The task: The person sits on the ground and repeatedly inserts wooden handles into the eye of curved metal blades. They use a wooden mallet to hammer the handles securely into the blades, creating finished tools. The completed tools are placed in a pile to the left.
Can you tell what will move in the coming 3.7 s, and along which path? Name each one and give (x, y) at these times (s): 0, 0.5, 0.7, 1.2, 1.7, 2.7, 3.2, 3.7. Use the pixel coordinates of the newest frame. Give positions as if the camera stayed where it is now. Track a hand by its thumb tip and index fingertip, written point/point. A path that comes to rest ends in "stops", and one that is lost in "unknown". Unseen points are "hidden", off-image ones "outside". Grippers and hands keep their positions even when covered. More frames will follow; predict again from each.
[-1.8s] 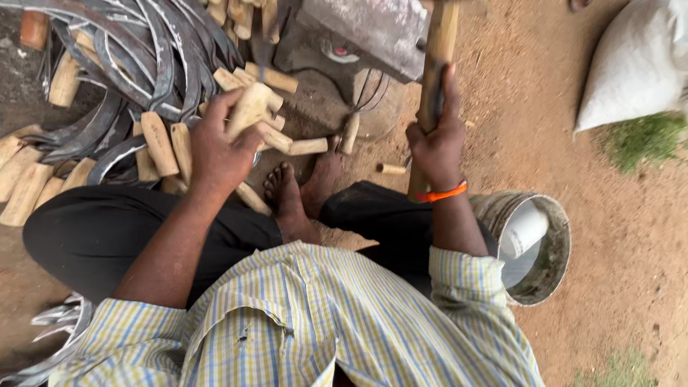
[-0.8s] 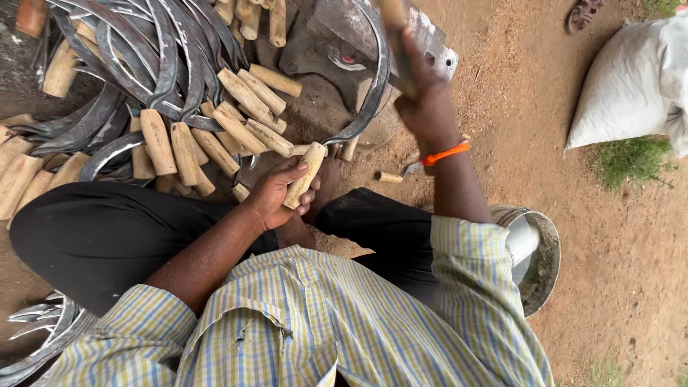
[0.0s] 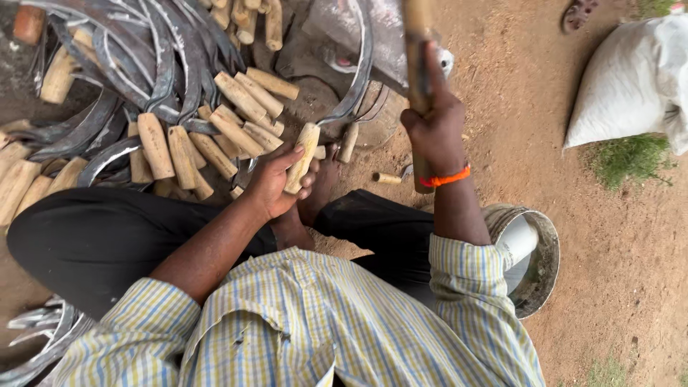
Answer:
wooden-handled hammer: (419, 59) (412, 77) (423, 90) (399, 94) (431, 91) (402, 93) (391, 92) (385, 71)
sickle with pale wooden handle: (353, 95) (352, 67) (345, 61) (345, 57) (353, 108) (329, 55) (328, 57) (289, 73)
left hand: (299, 148)/(310, 145) (314, 110)/(321, 109) (334, 123)/(323, 88) (333, 127)/(321, 90) (305, 155)/(314, 148) (312, 131)/(300, 93) (312, 129)/(298, 92) (264, 153)/(269, 118)
right hand: (407, 113)/(425, 48) (405, 135)/(423, 76) (408, 148)/(429, 95) (388, 153)/(407, 103) (412, 143)/(448, 87) (391, 152)/(413, 102) (379, 154)/(401, 101) (387, 123)/(402, 63)

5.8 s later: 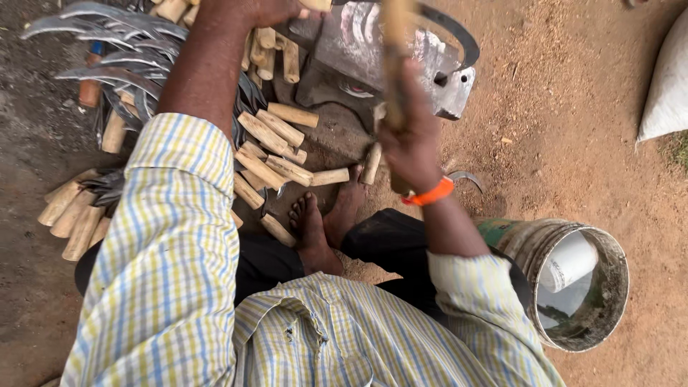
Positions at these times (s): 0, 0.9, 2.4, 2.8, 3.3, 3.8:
wooden-handled hammer: (397, 65) (477, 108) (424, 108) (552, 138) (471, 97) (431, 107)
sickle with pale wooden handle: (371, 3) (350, 57) (349, 53) stops
left hand: (300, 4)/outside (339, 85)/(324, 58) (350, 93)/(351, 90) (356, 91)/(358, 88) (353, 83)/(354, 83) (356, 104)/(334, 93)
right hand: (390, 121)/(405, 62) (422, 180)/(478, 144) (406, 176)/(445, 123) (436, 165)/(489, 147) (409, 153)/(446, 125) (412, 161)/(445, 111)

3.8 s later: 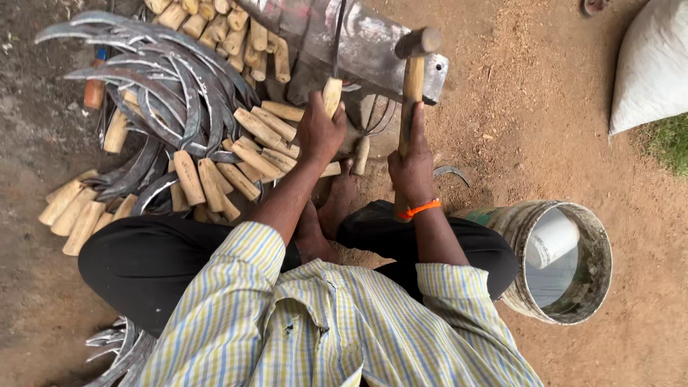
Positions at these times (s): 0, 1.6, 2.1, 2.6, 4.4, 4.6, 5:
wooden-handled hammer: (412, 102) (425, 180) (425, 180) (425, 180) (457, 123) (504, 128) (543, 129)
sickle with pale wooden handle: (337, 54) outside hidden hidden hidden hidden hidden
sickle with yellowish wooden handle: (215, 131) hidden hidden hidden (348, 112) (365, 107) (373, 107)
left hand: (343, 104)/(322, 94) outside unknown
right hand: (398, 153)/(424, 103) (450, 166)/(450, 158) (451, 157)/(453, 132) (436, 159)/(453, 127) (429, 164)/(475, 117) (467, 179)/(539, 125) (499, 158)/(582, 103)

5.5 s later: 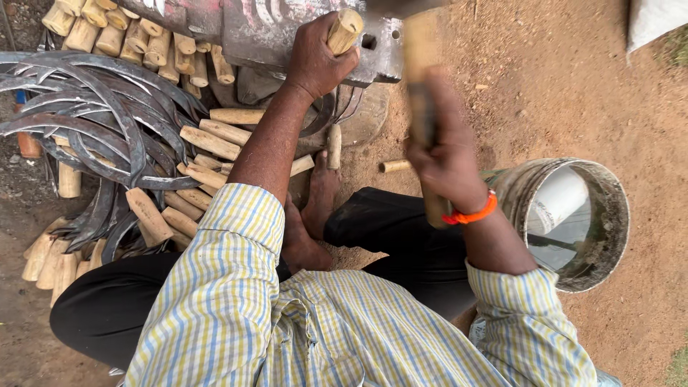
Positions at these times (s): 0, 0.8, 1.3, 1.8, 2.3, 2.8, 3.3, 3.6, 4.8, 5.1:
wooden-handled hammer: (424, 86) (397, 82) (371, 86) (378, 80) (387, 90) (457, 72) (402, 69) (393, 87) (362, 68) (431, 50)
sickle with yellowish wooden handle: (328, 81) (323, 29) (306, 72) (292, 109) (302, 72) (282, 100) (283, 89) (284, 68) (308, 33) (316, 35)
left hand: (356, 48)/(352, 29) (344, 37)/outside (308, 89)/(284, 32) (300, 156)/(295, 137) (317, 144)/(303, 127) (276, 182)/(277, 153) (275, 175)/(277, 145) (266, 145)/(278, 121) (301, 71)/(299, 59) (303, 71)/(301, 58)
right hand: (418, 146)/(446, 69) (389, 144)/(416, 79) (370, 140)/(375, 83) (381, 138)/(383, 98) (388, 133)/(397, 73) (429, 98)/(471, 58) (400, 102)/(404, 40) (399, 133)/(410, 71) (385, 112)/(367, 36) (399, 98)/(436, 46)

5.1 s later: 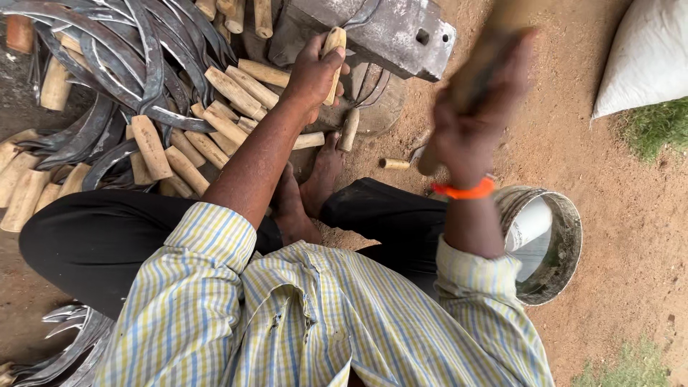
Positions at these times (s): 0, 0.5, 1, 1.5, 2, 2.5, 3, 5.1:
wooden-handled hammer: (486, 59) (410, 63) (429, 72) (416, 90) (401, 88) (415, 59) (410, 59) (409, 101)
sickle with yellowish wooden handle: (360, 19) (354, 29) (350, 45) (344, 53) (348, 49) (326, 42) (337, 38) hidden
left hand: (340, 50)/(338, 38) (328, 69)/(326, 55) (316, 86)/(316, 70) (328, 135)/(316, 85) (335, 132)/(324, 87) (286, 119)/(304, 92) (296, 105)/(315, 78) unknown
right hand: (438, 96)/(504, 54) (409, 114)/(434, 45) (411, 107)/(438, 42) (402, 137)/(428, 80) (391, 137)/(414, 81) (410, 105)/(433, 38) (402, 102)/(421, 37) unknown

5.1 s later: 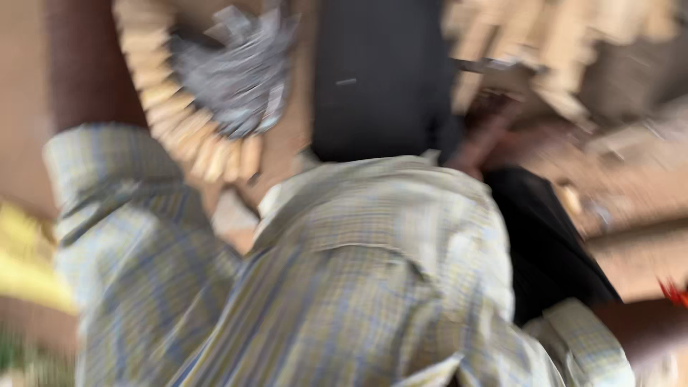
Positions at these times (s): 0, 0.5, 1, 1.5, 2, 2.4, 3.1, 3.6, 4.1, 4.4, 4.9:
wooden-handled hammer: (645, 233) (645, 233) (645, 233) (645, 233) outside outside outside outside outside outside outside

